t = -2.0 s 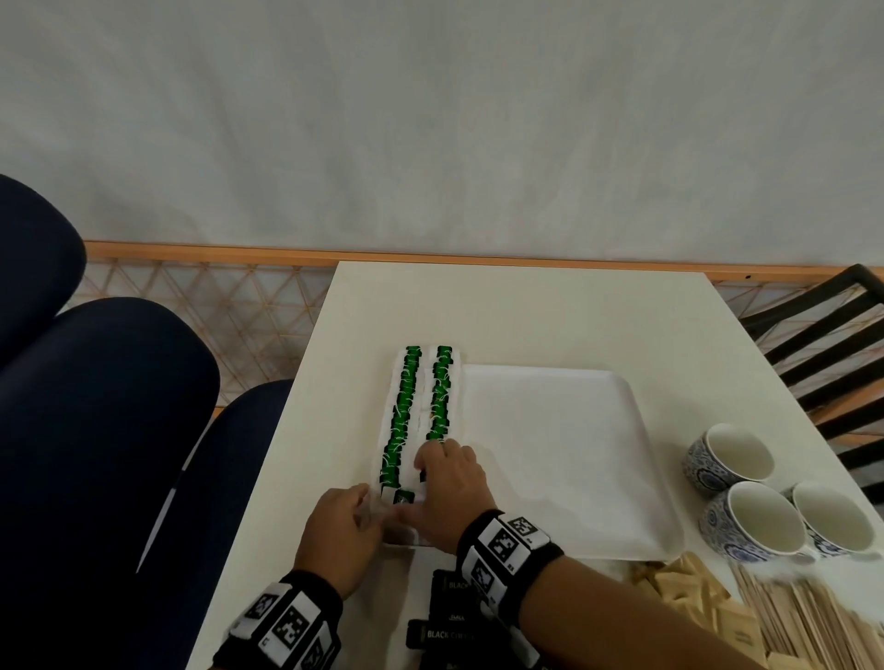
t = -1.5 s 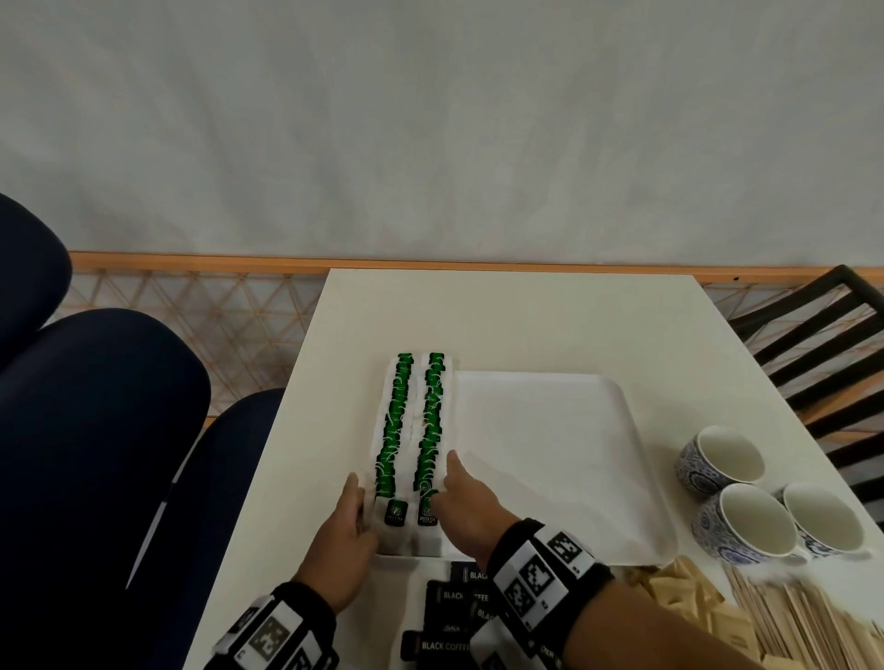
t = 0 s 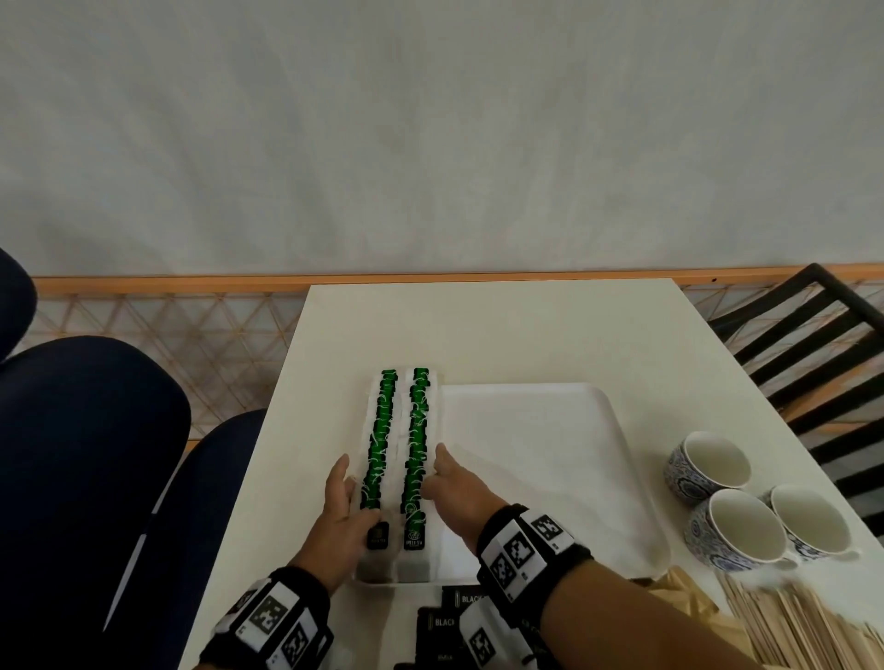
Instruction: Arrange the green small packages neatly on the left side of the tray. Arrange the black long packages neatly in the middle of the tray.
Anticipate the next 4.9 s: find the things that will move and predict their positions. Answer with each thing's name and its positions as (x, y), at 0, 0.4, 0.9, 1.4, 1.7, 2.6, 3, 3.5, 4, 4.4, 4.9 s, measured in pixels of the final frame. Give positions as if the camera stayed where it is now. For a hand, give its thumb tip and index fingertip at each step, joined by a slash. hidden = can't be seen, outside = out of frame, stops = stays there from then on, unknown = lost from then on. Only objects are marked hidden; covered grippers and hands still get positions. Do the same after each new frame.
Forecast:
black coffee stick packet: hidden hidden hidden hidden hidden hidden hidden hidden hidden (469, 480) (475, 398)
black coffee stick packet: hidden hidden hidden hidden hidden hidden hidden hidden (436, 525) (411, 474) (397, 469)
black coffee stick packet: hidden hidden hidden hidden hidden hidden hidden hidden hidden (450, 514) (435, 504)
left hand: (379, 510)/(349, 451) (372, 462)/(351, 419) (379, 446)/(363, 403) (385, 492)/(381, 447) (425, 656)/(425, 615) outside/(436, 669) outside (468, 668)/(450, 606) (500, 536)/(486, 507) (444, 475)/(447, 479) (422, 471)/(426, 471)
right hand: (419, 486)/(439, 444) (428, 440)/(448, 410) (430, 407)/(447, 383) (448, 449)/(444, 438) (536, 629)/(569, 599) (518, 644)/(515, 628) (526, 632)/(525, 628) (511, 625)/(520, 597) (446, 579)/(446, 565) (452, 480)/(463, 486) (484, 402)/(482, 400)

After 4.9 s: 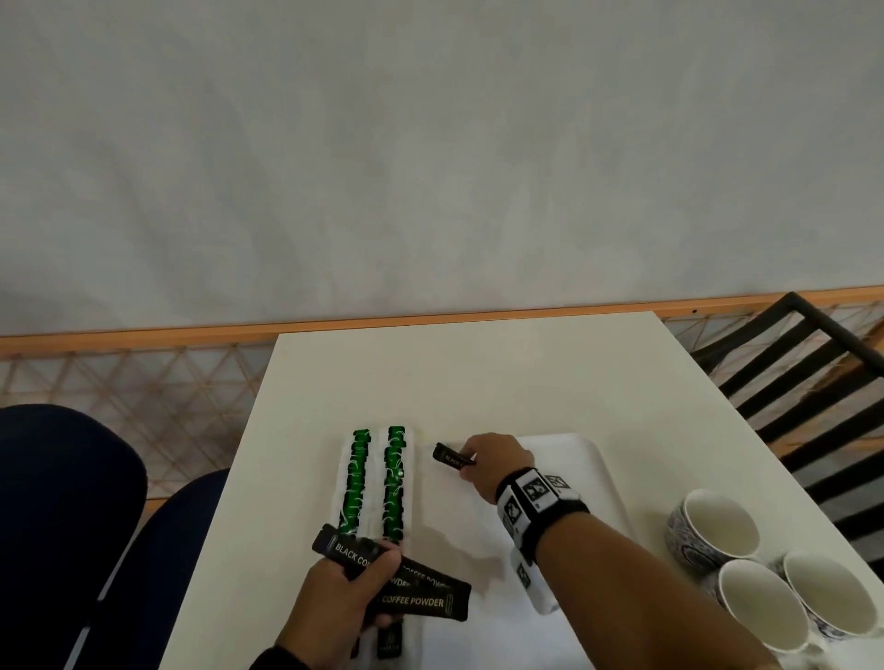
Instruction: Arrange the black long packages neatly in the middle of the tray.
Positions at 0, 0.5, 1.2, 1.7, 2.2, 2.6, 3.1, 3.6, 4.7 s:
black coffee stick packet: (456, 459) (441, 448) (451, 445) stops
black coffee stick packet: (425, 575) (419, 580) (412, 533) (414, 513) (449, 463) stops
black coffee stick packet: (367, 560) (355, 563) (348, 536) (360, 536) (359, 547) (359, 550) (359, 548) (369, 542) (449, 466)
black coffee stick packet: (412, 600) (402, 607) (400, 555) (410, 556) (405, 566) (405, 572) (404, 570) (412, 580) (400, 589)
left hand: (396, 559)/(400, 558) (386, 562)/(388, 563) (377, 538)/(385, 528) (388, 538)/(393, 531) (384, 549)/(390, 540) (383, 553)/(388, 543) (384, 553)/(390, 543) (398, 533)/(394, 542) (384, 567)/(381, 561)
right hand: (466, 463)/(464, 460) (448, 443)/(447, 430) (412, 482)/(424, 496) (444, 517)/(442, 520) (470, 453)/(470, 455) (471, 451)/(475, 445) (466, 451)/(478, 439) (410, 560)/(408, 552) (483, 457)/(481, 459)

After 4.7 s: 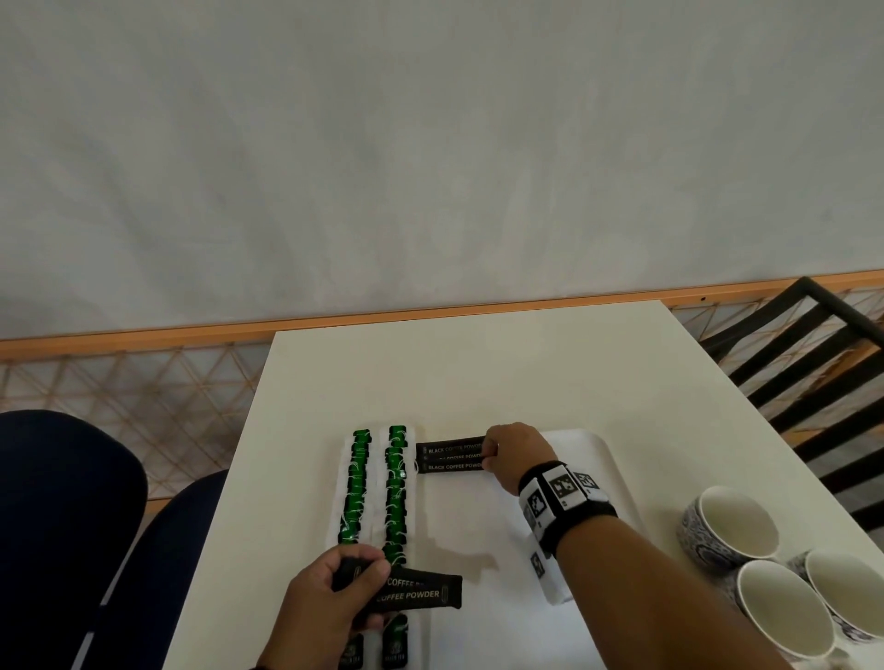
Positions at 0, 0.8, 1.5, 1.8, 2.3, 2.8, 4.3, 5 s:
black coffee stick packet: (403, 579) (411, 581) (406, 555) (456, 505) (452, 479) stops
black coffee stick packet: (405, 598) (409, 599) (413, 573) (412, 576) (411, 579) (411, 577) (458, 488) (457, 494)
left hand: (388, 575)/(385, 569) (393, 576)/(389, 570) (387, 565)/(388, 547) (388, 569)/(387, 547) (384, 572)/(382, 551) (384, 570)/(383, 553) (372, 574)/(371, 559) (395, 651)/(397, 648)
right hand: (488, 456)/(486, 458) (469, 471)/(477, 455) (429, 530)/(435, 541) (477, 499)/(475, 499) (467, 468)/(472, 464) (466, 462)/(475, 457) (486, 479)/(489, 470) (471, 566)/(480, 559)

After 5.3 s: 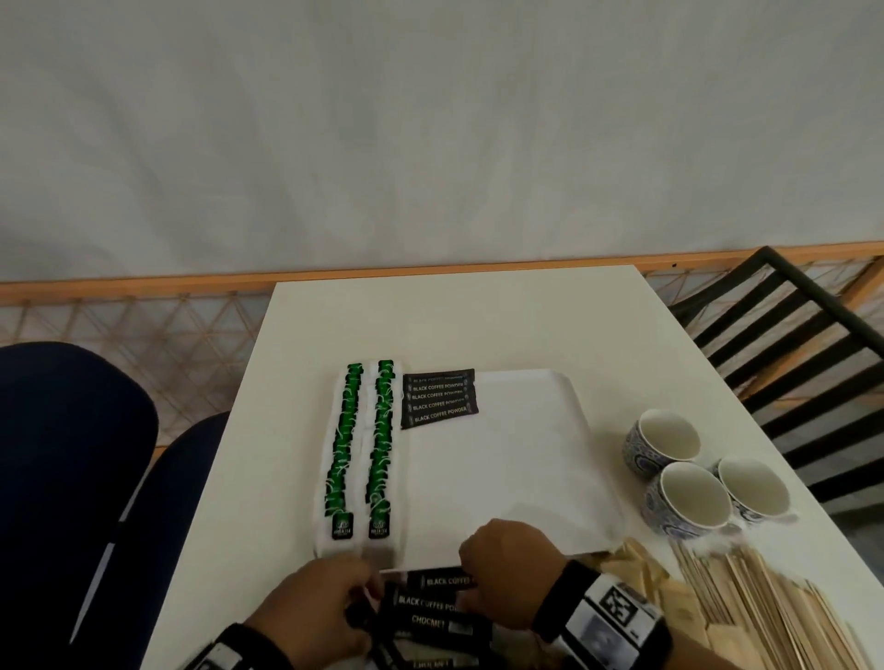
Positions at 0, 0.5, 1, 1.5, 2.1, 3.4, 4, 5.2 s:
black coffee stick packet: hidden hidden (433, 559) (427, 490) (434, 423) (431, 424) (437, 424) (434, 414)
black coffee stick packet: hidden hidden (403, 566) (399, 521) (389, 502) (389, 489) (387, 492) (437, 434)
black coffee stick packet: hidden hidden hidden (399, 529) (388, 516) (388, 503) (386, 506) (405, 489)
left hand: (378, 642)/(390, 608) outside/(379, 626) (416, 607)/(400, 547) (392, 498)/(393, 494) (386, 491)/(389, 491) (383, 478)/(386, 478) (380, 482)/(385, 482) (391, 486)/(391, 459)
right hand: (455, 594)/(480, 565) (449, 632)/(458, 596) (426, 598)/(437, 585) (446, 502)/(429, 502) (450, 417)/(447, 413) (442, 411)/(442, 403) (464, 413)/(468, 395) (451, 439)/(444, 439)

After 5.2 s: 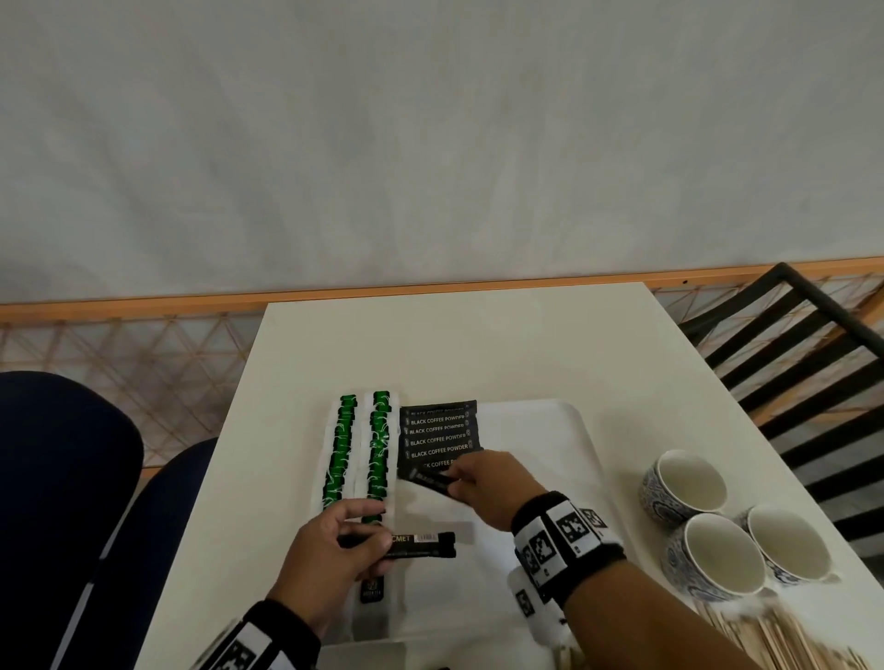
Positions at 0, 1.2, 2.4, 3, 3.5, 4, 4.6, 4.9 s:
black coffee stick packet: (401, 546) (400, 527) (431, 483) (430, 488) (439, 482) stops
left hand: (385, 542)/(385, 511) (370, 533)/(378, 517) (367, 533)/(378, 518) (432, 549)/(438, 510) (429, 541)/(446, 485) (439, 537)/(447, 480) (453, 540)/(455, 484) (460, 535)/(457, 481)
right hand: (451, 483)/(444, 482) (414, 509)/(414, 530) (449, 463)/(444, 457) (446, 480)/(449, 467) (463, 451)/(463, 437) (477, 459)/(474, 442) (481, 436)/(472, 424) (486, 428)/(474, 407)

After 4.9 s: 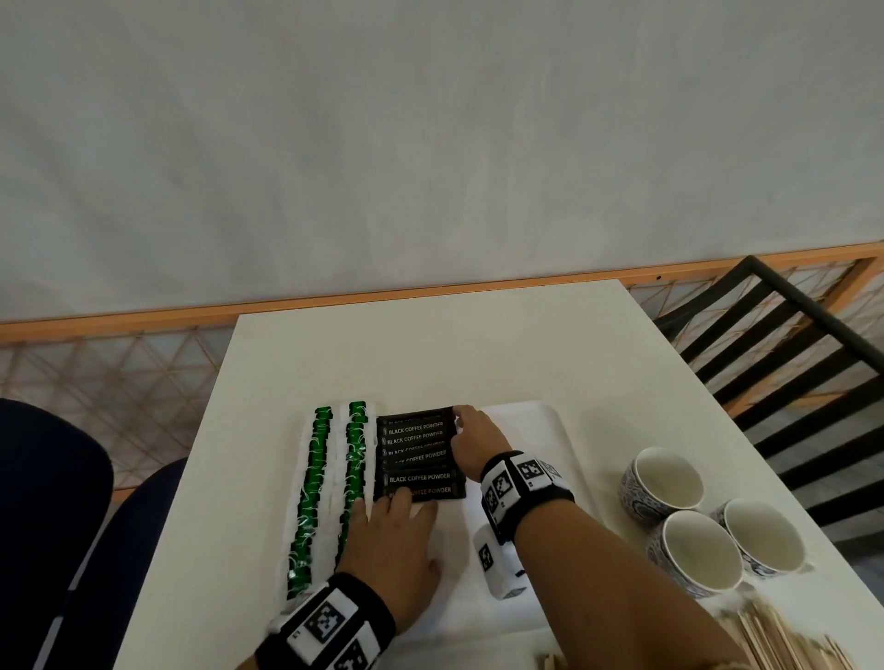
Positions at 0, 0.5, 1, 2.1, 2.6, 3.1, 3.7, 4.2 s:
black coffee stick packet: hidden hidden hidden (398, 657) (383, 624) (435, 522) (415, 499) (415, 503)
left hand: (439, 547)/(435, 491) outside outside (366, 657)/outside (344, 655)/(343, 647) (355, 664)/(375, 653) outside outside
right hand: (465, 434)/(452, 413) outside/(384, 658) outside outside/(396, 658) (421, 607)/(417, 612) (463, 520)/(461, 517) (439, 493)/(441, 486) (440, 499)/(445, 479)

